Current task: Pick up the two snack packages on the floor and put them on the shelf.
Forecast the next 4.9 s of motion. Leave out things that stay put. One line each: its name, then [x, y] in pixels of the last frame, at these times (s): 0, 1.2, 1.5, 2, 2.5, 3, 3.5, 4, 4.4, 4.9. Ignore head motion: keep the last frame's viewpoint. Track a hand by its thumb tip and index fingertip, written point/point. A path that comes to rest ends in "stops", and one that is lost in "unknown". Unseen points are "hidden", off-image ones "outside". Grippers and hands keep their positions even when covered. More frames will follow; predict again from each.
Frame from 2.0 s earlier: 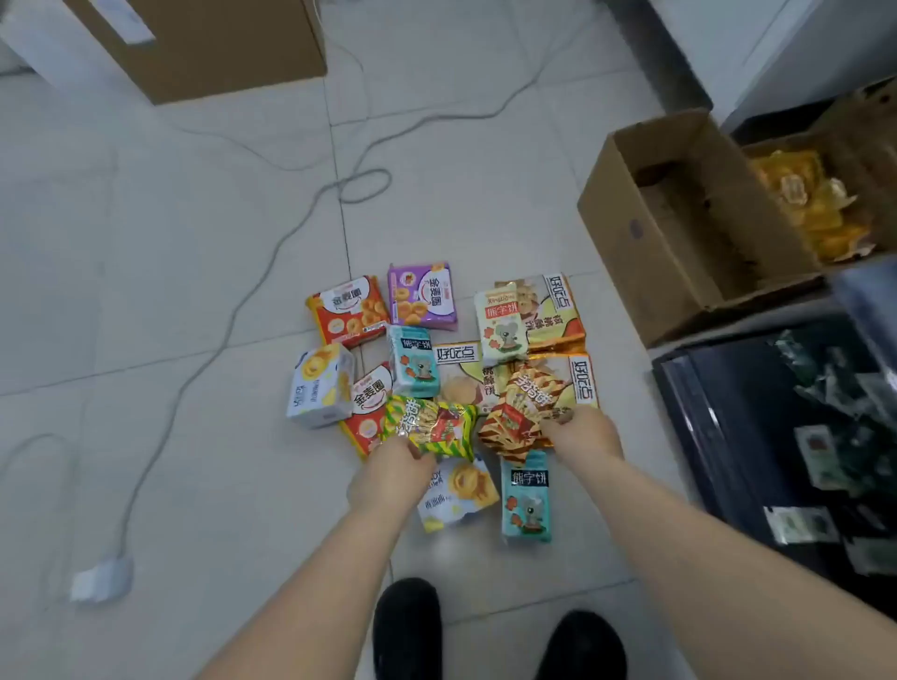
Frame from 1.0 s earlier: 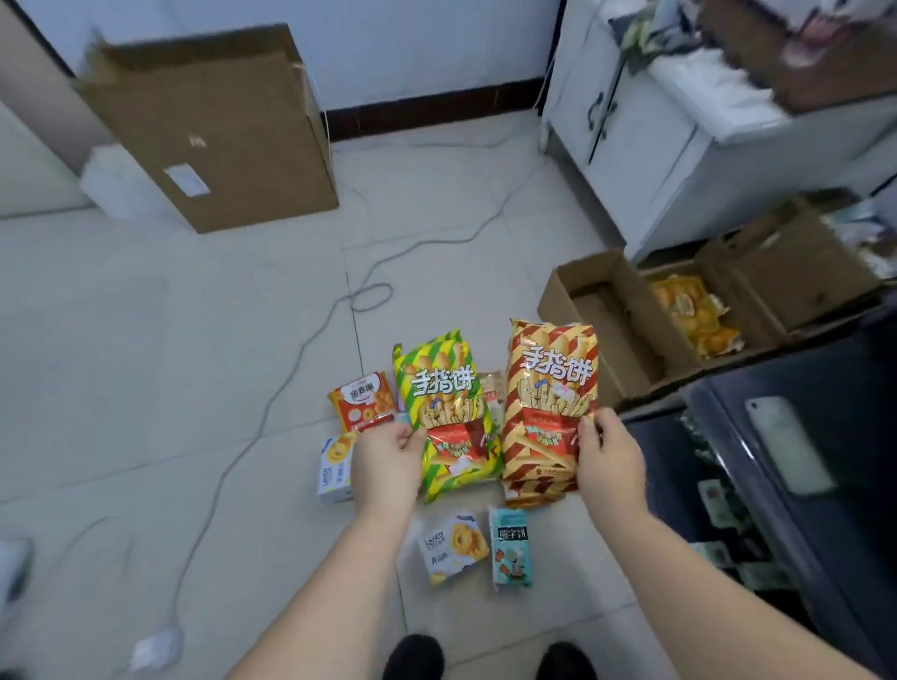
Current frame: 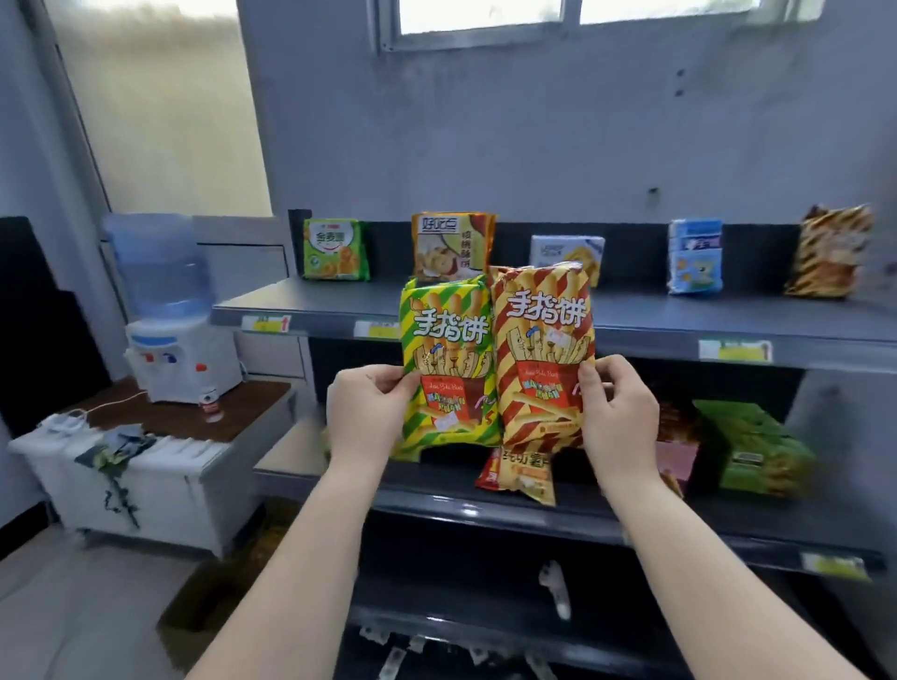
green striped finger biscuit bag: [448, 363] [840, 249] [841, 255] [821, 256] stops
red striped finger biscuit bag: [542, 356] outside outside [887, 270] hidden hidden hidden hidden hidden hidden
left hand: [421, 371]/[412, 369] [822, 250]/[817, 253] [827, 262]/[819, 263] [828, 246]/[803, 245] [657, 297]/[634, 296] outside outside outside outside outside
right hand: [586, 356]/[579, 381] outside outside outside [685, 299]/[685, 296] [374, 593]/[377, 588] outside outside outside outside

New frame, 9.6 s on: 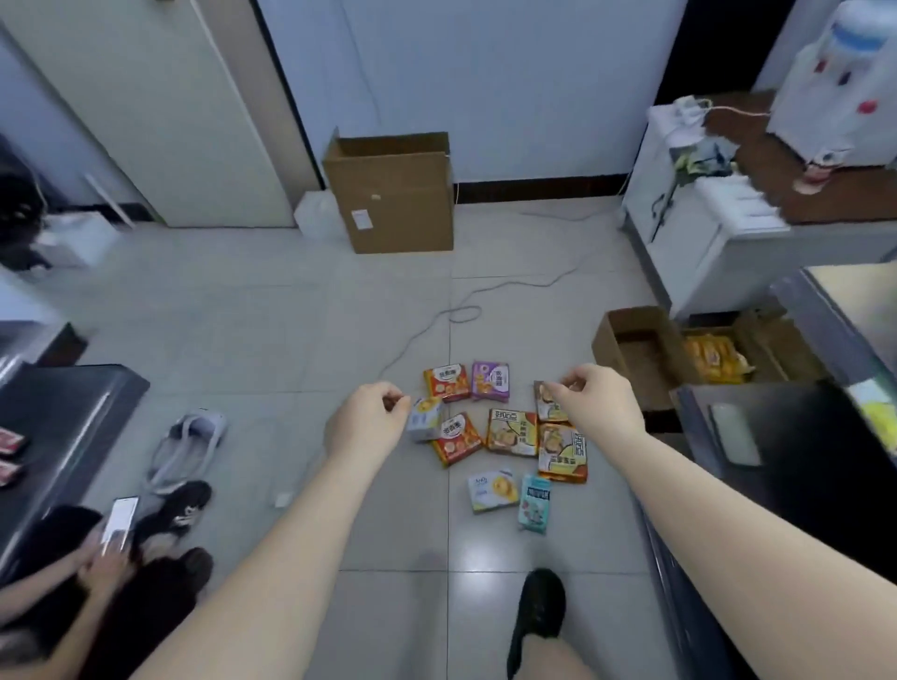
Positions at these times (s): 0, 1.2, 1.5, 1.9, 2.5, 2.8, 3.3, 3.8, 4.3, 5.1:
red ring biscuit pack: [455, 439] [458, 438] [462, 435] [468, 429] [513, 221] [644, 38] outside outside outside outside
walnut cookie pack: [512, 432] [513, 435] [511, 436] [516, 429] [616, 239] [825, 51] hidden hidden hidden hidden
left hand: [405, 394]/[405, 402] [452, 451]/[449, 459] [455, 447]/[454, 449] [456, 439]/[456, 442] [487, 239]/[485, 244] [594, 68]/[587, 79] outside outside outside outside
right hand: [549, 378]/[557, 389] [537, 446]/[540, 447] [533, 450]/[535, 449] [540, 434]/[540, 431] [648, 260]/[640, 268] [879, 92]/[854, 108] unknown

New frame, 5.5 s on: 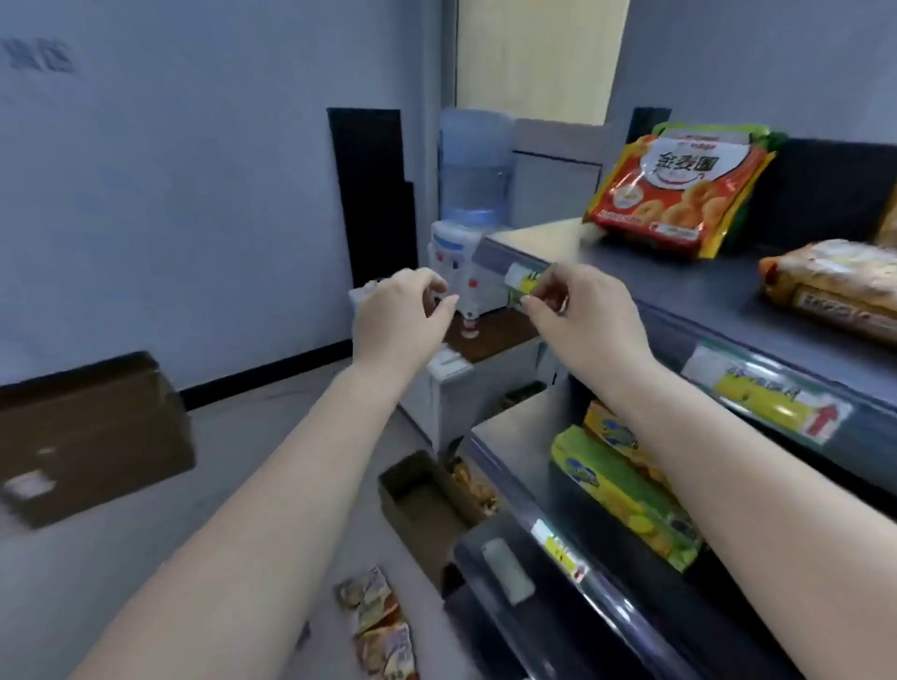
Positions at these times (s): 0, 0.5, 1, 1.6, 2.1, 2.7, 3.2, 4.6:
Landy Castle butter cookie box: outside outside outside outside outside [126, 522] [499, 538] outside
teal koala biscuit pack: outside outside outside outside [318, 640] [249, 544] hidden hidden
left hand: [455, 293]/[448, 290] outside outside outside outside [24, 579]/[12, 526] outside/[289, 512] outside
right hand: [525, 290]/[533, 295] [337, 594]/[345, 600] outside outside [328, 634]/[327, 641] [282, 527]/[265, 553] unknown

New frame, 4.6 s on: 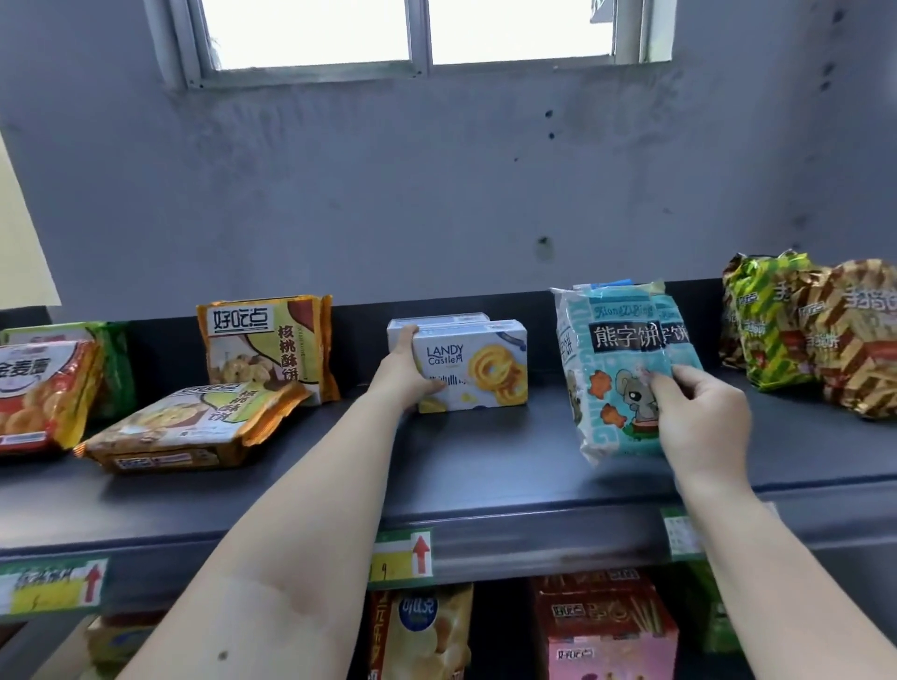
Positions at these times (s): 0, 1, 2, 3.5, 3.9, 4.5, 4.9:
teal koala biscuit pack: [628, 370] [711, 362] hidden hidden hidden hidden hidden
left hand: [446, 384]/[415, 327] [608, 424]/[566, 386] unknown
right hand: [647, 365]/[637, 367] [637, 387]/[652, 353] outside outside outside outside outside

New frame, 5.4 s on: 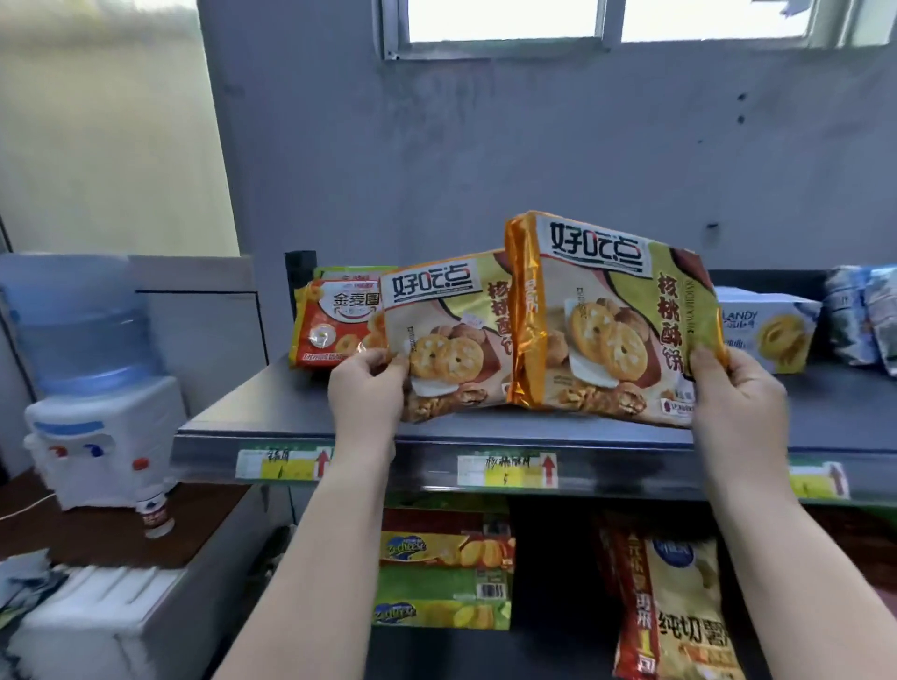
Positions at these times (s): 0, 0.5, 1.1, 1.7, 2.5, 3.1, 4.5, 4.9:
walnut cookie pack: hidden hidden hidden [547, 360] [543, 315] [550, 263] hidden hidden
walnut cookie pack: [448, 336] [452, 359] [463, 399] [463, 399] [463, 399] [542, 382] hidden hidden
walnut cookie pack: [614, 321] [553, 337] [501, 333] [444, 340] [470, 347] [537, 330] hidden hidden
left hand: [403, 346]/[416, 354] [431, 335]/[432, 365] [428, 334]/[419, 357] [366, 325]/[353, 342] [391, 323]/[378, 330] [488, 341]/[469, 317] outside unknown
right hand: [699, 337]/[672, 357] [630, 332]/[622, 357] [584, 290]/[557, 330] [559, 355]/[569, 363] [591, 327]/[611, 321] [572, 341]/[574, 330] outside outside

